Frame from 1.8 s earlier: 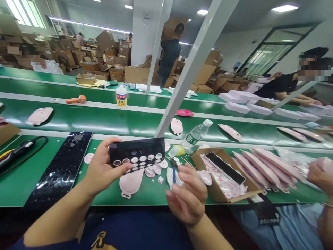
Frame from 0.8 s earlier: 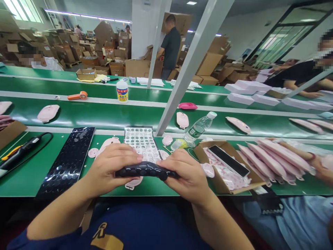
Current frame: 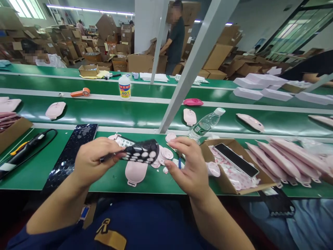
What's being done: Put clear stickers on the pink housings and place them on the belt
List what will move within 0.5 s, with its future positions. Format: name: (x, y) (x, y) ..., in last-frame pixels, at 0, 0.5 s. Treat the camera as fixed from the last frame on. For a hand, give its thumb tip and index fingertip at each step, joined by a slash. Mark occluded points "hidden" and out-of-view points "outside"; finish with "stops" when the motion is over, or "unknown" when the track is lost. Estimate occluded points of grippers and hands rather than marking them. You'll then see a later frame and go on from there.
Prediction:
black sheet of round stickers: (138, 151) (128, 153)
right hand: (167, 160)/(167, 146) (137, 163)/(139, 150)

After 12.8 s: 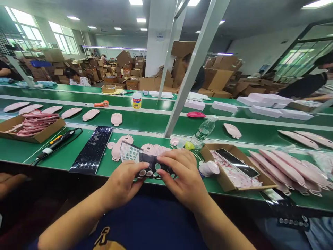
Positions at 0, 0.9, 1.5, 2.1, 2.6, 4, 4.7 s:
black sheet of round stickers: (146, 164) (142, 179) (108, 146) (108, 151) (109, 150) (115, 137) (117, 138)
left hand: (141, 176)/(147, 166) (123, 183)/(129, 171) (97, 131)/(91, 130) (99, 130)/(93, 132) (99, 129)/(94, 131) (100, 127)/(98, 124) (106, 129)/(103, 132)
right hand: (160, 168)/(158, 163) (170, 157)/(168, 156) (123, 112)/(125, 113) (126, 116)/(126, 117) (128, 115)/(127, 116) (109, 109)/(110, 112) (111, 112)/(111, 113)

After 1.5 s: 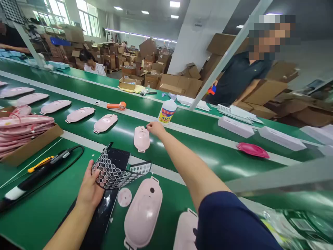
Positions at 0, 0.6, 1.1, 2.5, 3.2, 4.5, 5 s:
black sheet of round stickers: (114, 174) (113, 183) (114, 183) (128, 173) (130, 167) (128, 166) (120, 153)
left hand: (101, 168)/(92, 159) (103, 166)/(95, 159) (104, 166)/(96, 159) (107, 175)/(104, 168) (116, 164)/(110, 162) (115, 163)/(110, 161) (118, 162)/(108, 154)
right hand: (145, 128)/(147, 129) (147, 131)/(146, 132) (150, 131)/(148, 132) (128, 130)/(128, 135) (126, 119)/(125, 121) (129, 123)/(129, 124) (157, 138)/(153, 134)

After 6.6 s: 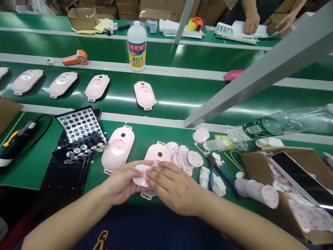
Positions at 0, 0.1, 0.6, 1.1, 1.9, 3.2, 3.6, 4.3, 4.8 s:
stack of round pink-patterned stickers: (142, 175) (136, 171) (121, 156) (124, 153) (126, 154) (118, 148) (119, 149) (118, 148) (152, 155)
left hand: (146, 174)/(150, 164) (144, 172)/(145, 163) (123, 150)/(127, 146) (127, 146)/(130, 144) (129, 148)/(129, 145) (116, 143)/(122, 140) (118, 144)/(124, 142) (118, 144)/(123, 141) (130, 181)/(140, 164)
right hand: (154, 186)/(145, 178) (147, 181)/(138, 176) (148, 88)/(140, 92) (155, 94)/(150, 93) (164, 96)/(154, 97) (113, 86)/(112, 86) (114, 100)/(114, 88) (121, 89)/(119, 76) (129, 179)/(122, 163)

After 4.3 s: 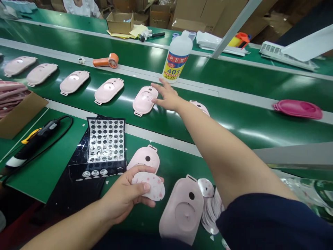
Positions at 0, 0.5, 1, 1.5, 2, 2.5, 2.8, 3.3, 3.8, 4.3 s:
stack of round pink-patterned stickers: (149, 186) (194, 208) (244, 233) (231, 214) (240, 216) (193, 247) outside (151, 225) (149, 229) (125, 212)
left hand: (153, 185)/(152, 173) outside/(181, 224) outside/(191, 216) (143, 204)/(148, 183) (164, 232)/(175, 211) outside/(191, 218) outside/(178, 230) (157, 225)/(157, 200) (159, 232)/(155, 204) (134, 214)/(131, 190)
right hand: (151, 101)/(151, 85) (163, 244)/(154, 213) (234, 239)/(235, 211) (232, 212)/(228, 191) (241, 214)/(239, 193) outside outside outside/(184, 219) (169, 246)/(157, 234) (153, 183)/(146, 181)

